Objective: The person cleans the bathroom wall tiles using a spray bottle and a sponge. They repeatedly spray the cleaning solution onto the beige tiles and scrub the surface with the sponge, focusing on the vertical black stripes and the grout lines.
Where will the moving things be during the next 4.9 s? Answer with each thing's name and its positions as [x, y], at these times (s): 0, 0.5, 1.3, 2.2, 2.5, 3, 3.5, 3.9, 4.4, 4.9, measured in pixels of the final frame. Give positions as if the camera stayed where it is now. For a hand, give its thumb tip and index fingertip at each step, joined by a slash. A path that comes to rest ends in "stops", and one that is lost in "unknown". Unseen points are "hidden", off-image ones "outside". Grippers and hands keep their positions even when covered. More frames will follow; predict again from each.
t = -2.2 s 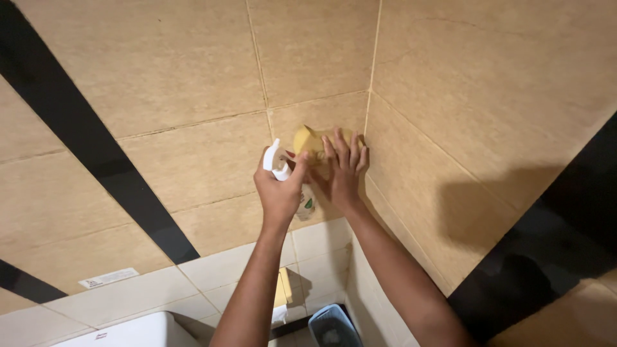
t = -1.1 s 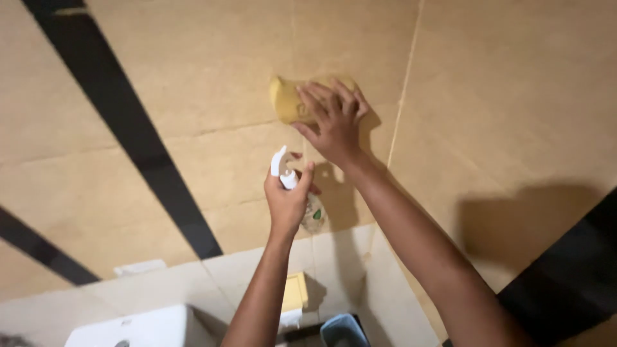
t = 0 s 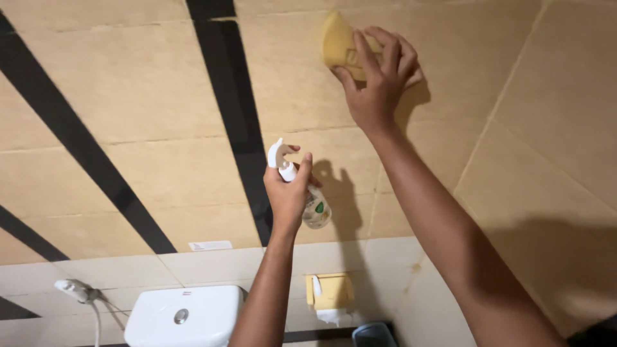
clear spray bottle with white trigger: [303, 190] [270, 176] [234, 173] [189, 214] [196, 226] [208, 259] [238, 261] [240, 268] [227, 259] [214, 256]
yellow sponge: [359, 50] [299, 128] [253, 39] [219, 93] [234, 156] [264, 191] [248, 132] [262, 210] [251, 171] [247, 189]
left hand: [309, 155]/[300, 151] [275, 141]/[268, 134] [240, 138]/[229, 132] [197, 178]/[188, 173] [202, 193]/[194, 188] [217, 227]/[210, 221] [248, 229]/[242, 236] [246, 238]/[239, 235] [232, 229]/[226, 225] [218, 227]/[212, 223]
right hand: [336, 70]/[355, 34] [296, 147]/[282, 123] [241, 66]/[234, 21] [218, 117]/[198, 85] [236, 173]/[219, 151] [270, 203]/[251, 191] [254, 151]/[239, 124] [264, 222]/[248, 208] [257, 182]/[243, 167] [249, 198]/[236, 186]

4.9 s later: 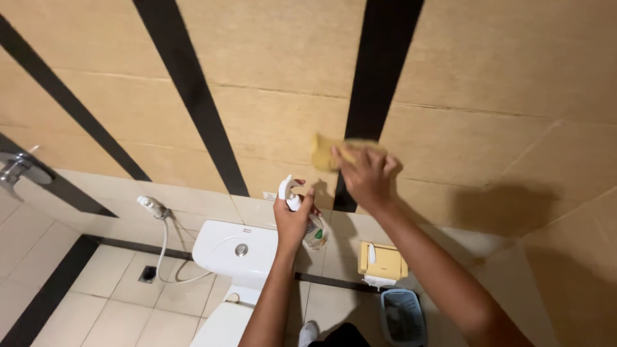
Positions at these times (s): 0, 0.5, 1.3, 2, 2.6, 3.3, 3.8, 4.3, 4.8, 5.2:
clear spray bottle with white trigger: [306, 218] [285, 224] [277, 178] [227, 206] [206, 216] [169, 174] [173, 179] [168, 179] [160, 182] [167, 189]
yellow sponge: [345, 154] [335, 188] [329, 177] [272, 97] [265, 170] [204, 26] [210, 133] [221, 141] [160, 11] [215, 131]
left hand: [313, 190]/[305, 184] [291, 193]/[284, 188] [283, 145]/[279, 146] [236, 175]/[231, 168] [218, 186]/[215, 179] [170, 137]/[166, 139] [176, 145]/[169, 138] [173, 146]/[168, 151] [164, 149]/[158, 141] [173, 157]/[167, 148]
right hand: [344, 163]/[336, 149] [334, 196]/[321, 184] [324, 188]/[315, 178] [275, 112]/[259, 89] [272, 179]/[252, 168] [211, 57]/[187, 10] [215, 144]/[195, 129] [226, 151]/[207, 138] [173, 43]/outside [220, 142]/[198, 126]

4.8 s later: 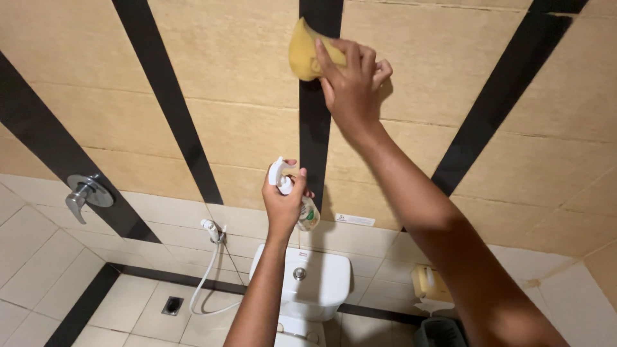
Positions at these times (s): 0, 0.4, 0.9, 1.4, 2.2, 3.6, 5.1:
clear spray bottle with white trigger: [297, 200] [297, 207] [304, 228] [303, 241] [337, 242] [399, 234] [403, 252]
yellow sponge: [324, 56] [325, 156] [354, 161] [334, 162] [403, 117] [470, 126] [441, 192]
left hand: [304, 170]/[296, 163] [306, 178]/[297, 170] [315, 198]/[306, 198] [313, 212]/[305, 205] [347, 213]/[339, 212] [405, 208]/[398, 203] [412, 228]/[404, 222]
right hand: [322, 80]/[315, 46] [326, 166]/[313, 152] [354, 171]/[344, 157] [337, 175]/[329, 154] [398, 140]/[405, 108] [473, 146]/[473, 121] [448, 199]/[440, 188]

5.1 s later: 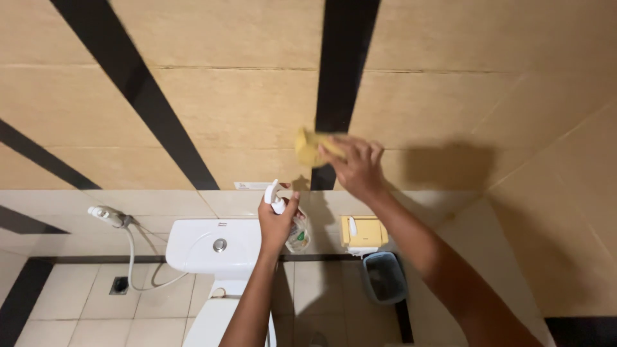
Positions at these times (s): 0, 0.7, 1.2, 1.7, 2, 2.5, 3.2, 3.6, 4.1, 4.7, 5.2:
clear spray bottle with white trigger: [288, 222] [288, 257] [272, 302] outside outside [284, 337] [306, 250] [297, 255] [291, 261] [254, 284] [223, 329]
yellow sponge: [326, 149] [316, 203] [318, 235] [314, 298] [323, 316] [363, 275] [356, 202] [343, 192] [324, 200] [257, 217] [250, 258]
left hand: [297, 194]/[290, 187] [297, 230]/[290, 224] [282, 272]/[277, 264] outside/[261, 332] outside/[258, 346] [296, 307]/[291, 296] [313, 226]/[306, 223] [304, 232]/[298, 228] [297, 238]/[291, 233] [258, 258]/[252, 253] [228, 295]/[221, 290]
right hand: [336, 156]/[323, 145] [327, 210]/[308, 202] [322, 252]/[319, 229] [321, 314]/[319, 298] [332, 331]/[332, 318] [365, 291]/[367, 276] [358, 216]/[359, 201] [344, 198]/[341, 191] [316, 209]/[323, 198] [266, 229]/[265, 214] [260, 270]/[253, 252]

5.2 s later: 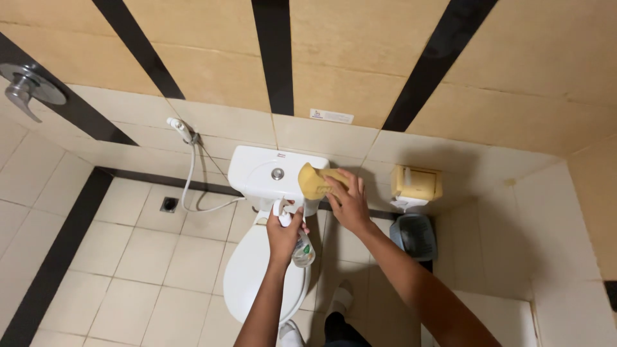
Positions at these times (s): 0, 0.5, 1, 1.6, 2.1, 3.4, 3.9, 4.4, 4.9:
clear spray bottle with white trigger: [295, 237] [267, 267] [253, 273] [245, 129] [247, 15] [173, 7] outside [141, 42] [129, 62]
yellow sponge: [322, 181] [308, 202] [277, 216] [320, 126] [334, 44] outside outside outside outside
left hand: [302, 209]/[294, 205] [276, 237]/[270, 229] [258, 239]/[254, 225] [264, 84]/[257, 64] outside outside outside outside [128, 21]/[123, 14]
right hand: [329, 195]/[327, 176] [317, 217]/[313, 197] [293, 232]/[280, 210] [325, 147]/[324, 112] [339, 74]/[340, 27] outside outside outside outside

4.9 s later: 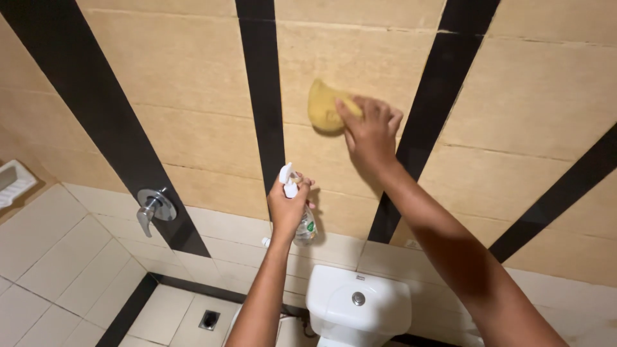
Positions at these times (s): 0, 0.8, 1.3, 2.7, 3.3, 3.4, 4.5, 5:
clear spray bottle with white trigger: [299, 209] [280, 202] [271, 207] [229, 238] [203, 193] [200, 187] [231, 135] [234, 133]
yellow sponge: [337, 109] [344, 110] [343, 110] [295, 184] [273, 164] [270, 160] [265, 35] [279, 124]
left hand: [307, 181]/[303, 175] [295, 175]/[292, 168] [281, 178]/[276, 175] [242, 208]/[243, 189] [218, 164]/[215, 161] [216, 157]/[214, 150] [243, 108]/[241, 103] [249, 106]/[248, 100]
right hand: [346, 128]/[339, 103] [353, 127]/[345, 99] [351, 130]/[343, 106] [303, 206]/[297, 176] [279, 187]/[274, 157] [279, 183]/[272, 153] [280, 65]/[265, 22] [289, 138]/[274, 119]

